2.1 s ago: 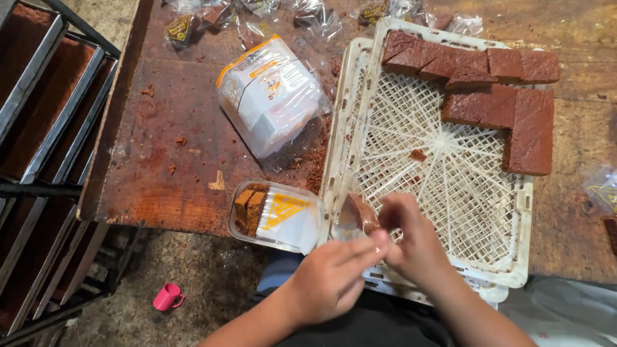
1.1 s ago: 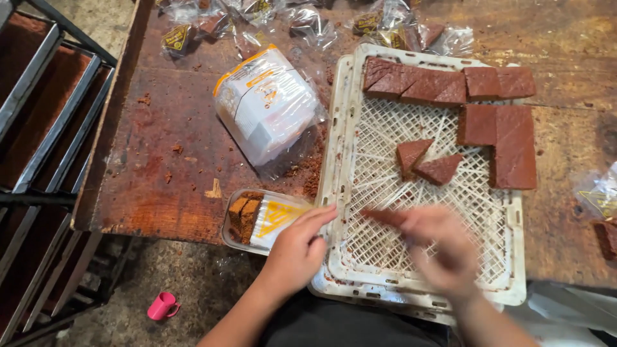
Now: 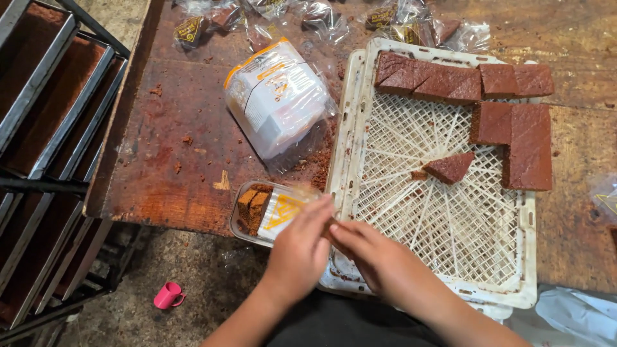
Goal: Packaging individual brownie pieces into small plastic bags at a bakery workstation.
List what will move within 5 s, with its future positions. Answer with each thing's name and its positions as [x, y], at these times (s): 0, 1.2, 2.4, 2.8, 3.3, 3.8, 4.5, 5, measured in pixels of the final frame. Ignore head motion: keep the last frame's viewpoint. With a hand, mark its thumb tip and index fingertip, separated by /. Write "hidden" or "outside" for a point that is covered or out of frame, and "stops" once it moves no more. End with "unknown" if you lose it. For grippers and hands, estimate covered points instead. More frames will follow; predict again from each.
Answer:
triangular brownie piece: [450, 168] [418, 186] [357, 203] hidden hidden hidden hidden hidden
triangular brownie piece: hidden hidden hidden hidden hidden [422, 216] [352, 213] hidden
small clear plastic bag: hidden [299, 220] [355, 221] hidden hidden hidden hidden hidden
small clear plastic bag: hidden hidden hidden [295, 216] [295, 216] [294, 218] [354, 218] hidden
left hand: [321, 235]/[332, 207] [291, 225]/[290, 227] [365, 276]/[393, 256] [312, 250]/[312, 249] [306, 242]/[302, 244] [297, 226]/[306, 227] [360, 270]/[388, 255] [326, 248]/[321, 239]
right hand: [350, 255]/[330, 230] [436, 205]/[436, 186] [358, 228]/[371, 187] [485, 117]/[481, 102] [438, 158]/[463, 135] [415, 229]/[413, 208] [379, 238]/[386, 227] [413, 242]/[442, 230]

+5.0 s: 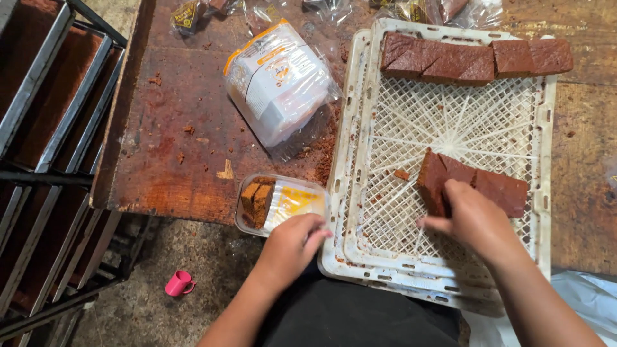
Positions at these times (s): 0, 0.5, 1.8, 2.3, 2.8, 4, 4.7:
triangular brownie piece: [431, 172] [431, 172] [431, 172] [431, 172] [431, 172] [441, 65] hidden
triangular brownie piece: [459, 170] [459, 170] [470, 196] [377, 219] hidden hidden hidden
triangular brownie piece: [490, 185] [490, 185] [490, 185] [490, 185] [490, 185] [490, 185] [435, 218]
small clear plastic bag: hidden hidden [300, 206] [345, 189] hidden hidden hidden
small clear plastic bag: hidden hidden hidden hidden [298, 198] [458, 83] hidden
left hand: [329, 234]/[324, 226] [309, 221]/[307, 215] [302, 226]/[308, 222] [354, 227]/[378, 196] [319, 229]/[315, 230] [322, 226]/[322, 205] [302, 214]/[299, 212]
right hand: [418, 227]/[447, 213] [446, 202]/[448, 183] [462, 210]/[463, 210] [374, 227]/[368, 213] [442, 230]/[416, 199] [497, 228]/[543, 158] [462, 236]/[474, 227]

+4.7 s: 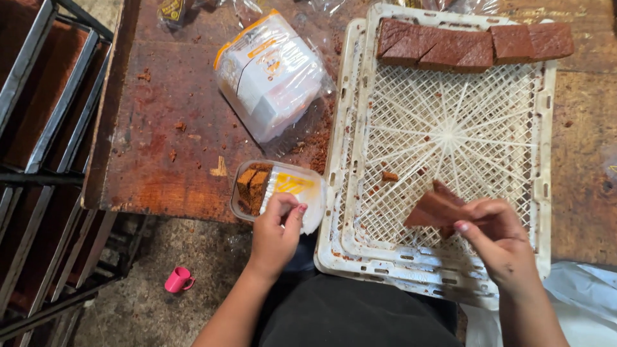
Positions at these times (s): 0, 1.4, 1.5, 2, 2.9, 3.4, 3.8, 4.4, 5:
triangular brownie piece: [446, 196] [446, 196] [445, 204] [458, 181] [353, 234] [357, 228] [362, 211] [371, 170] [366, 207]
small clear plastic bag: hidden [294, 192] [295, 195] [297, 191] [329, 203] [307, 194] [322, 194] [347, 172] [345, 169]
left hand: [300, 209]/[297, 207] [311, 229]/[309, 229] [325, 228]/[314, 228] [325, 216]/[320, 212] [332, 211]/[348, 198] [294, 196]/[310, 185] [313, 197]/[328, 188] [376, 213]/[393, 215] [353, 188]/[352, 185]
right hand: [461, 229]/[474, 219] [469, 203]/[463, 177] [430, 209]/[460, 160] [463, 197]/[490, 177] [354, 236]/[351, 207] [347, 246]/[357, 207] [367, 233]/[376, 215] [378, 188]/[382, 162] [369, 220]/[362, 199]

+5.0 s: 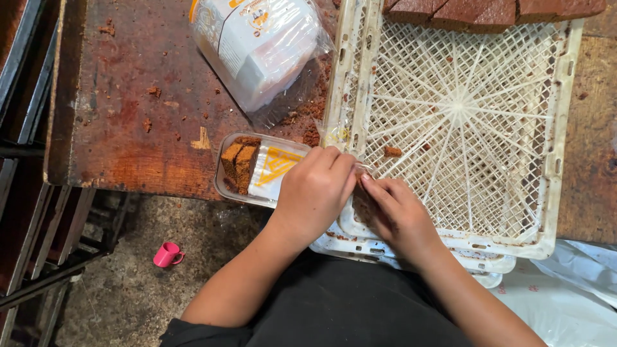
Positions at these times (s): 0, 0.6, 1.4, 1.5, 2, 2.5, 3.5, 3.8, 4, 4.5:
triangular brownie piece: [364, 188] [365, 174] [377, 207] [375, 207] hidden hidden hidden hidden hidden hidden
triangular brownie piece: hidden hidden hidden hidden outside [381, 117] [390, 209] [397, 271] hidden hidden
triangular brownie piece: hidden hidden hidden hidden hidden [400, 101] [435, 188] stops
small clear plastic bag: [342, 147] [339, 152] [379, 213] [384, 215] hidden hidden hidden hidden hidden hidden
small clear plastic bag: hidden hidden hidden hidden [285, 174] [287, 175] [334, 193] [394, 198] [405, 229] [420, 236]
left hand: [351, 168]/[350, 165] [367, 185]/[374, 187] [409, 262]/[421, 261] [403, 263]/[419, 267] [301, 218]/[304, 216] [287, 187]/[290, 182] [318, 217]/[343, 178] [378, 252]/[400, 202] [378, 246]/[420, 201] [386, 261]/[435, 225]
right hand: [367, 202]/[360, 180] [379, 195]/[378, 180] [396, 199]/[431, 173] [395, 182]/[437, 140] [409, 33]/outside [394, 138]/[402, 86] [407, 228]/[392, 213] [419, 242]/[399, 228] [399, 287]/[389, 278] outside/[419, 332]

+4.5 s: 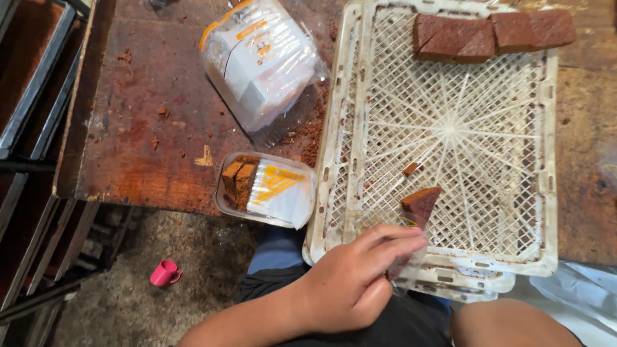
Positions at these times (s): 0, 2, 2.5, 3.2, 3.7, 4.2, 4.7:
triangular brownie piece: [421, 203] [385, 257] [389, 253] [384, 259] stops
rectangular scored brownie block: [454, 39] [454, 39] [454, 39] [454, 39] [434, 36] [388, 197] [388, 197]
square brownie piece: [513, 32] [513, 32] [513, 32] [513, 32] [513, 32] [502, 27] [458, 146]
right hand: outside [383, 227]/[377, 208] [386, 224]/[378, 209] [395, 193]/[388, 181] [405, 48]/[420, 42] [478, 39]/[512, 10] [422, 211]/[414, 188]

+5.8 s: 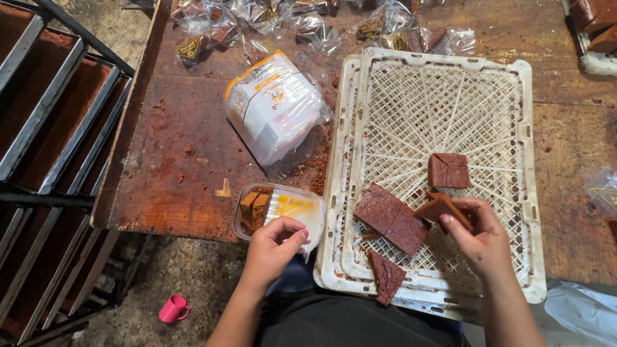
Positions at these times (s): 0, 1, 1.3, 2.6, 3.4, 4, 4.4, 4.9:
rectangular scored brownie block: [390, 219] [372, 209] [377, 210] [405, 222] stops
triangular brownie piece: [440, 198] [440, 198] [440, 198] [440, 198] [440, 198] [440, 198] [440, 198] [453, 202]
triangular brownie piece: hidden hidden hidden [391, 176] [392, 181] [340, 241] hidden hidden
small clear plastic bag: hidden [296, 213] [296, 212] [347, 213] hidden hidden hidden hidden
small clear plastic bag: hidden hidden hidden [294, 216] [295, 213] [323, 199] [377, 45] hidden
left hand: [305, 234]/[306, 232] [320, 242]/[312, 242] [307, 239]/[315, 232] [348, 253]/[368, 221] [305, 233]/[298, 229] [329, 247]/[345, 217] [318, 248]/[320, 239] [321, 247]/[324, 242]
right hand: [447, 222]/[452, 208] [362, 227]/[373, 185] [362, 236]/[372, 182] [369, 239]/[364, 230] [400, 196]/[393, 180] [370, 260]/[350, 242] [446, 211]/[451, 158] [451, 210]/[464, 194]

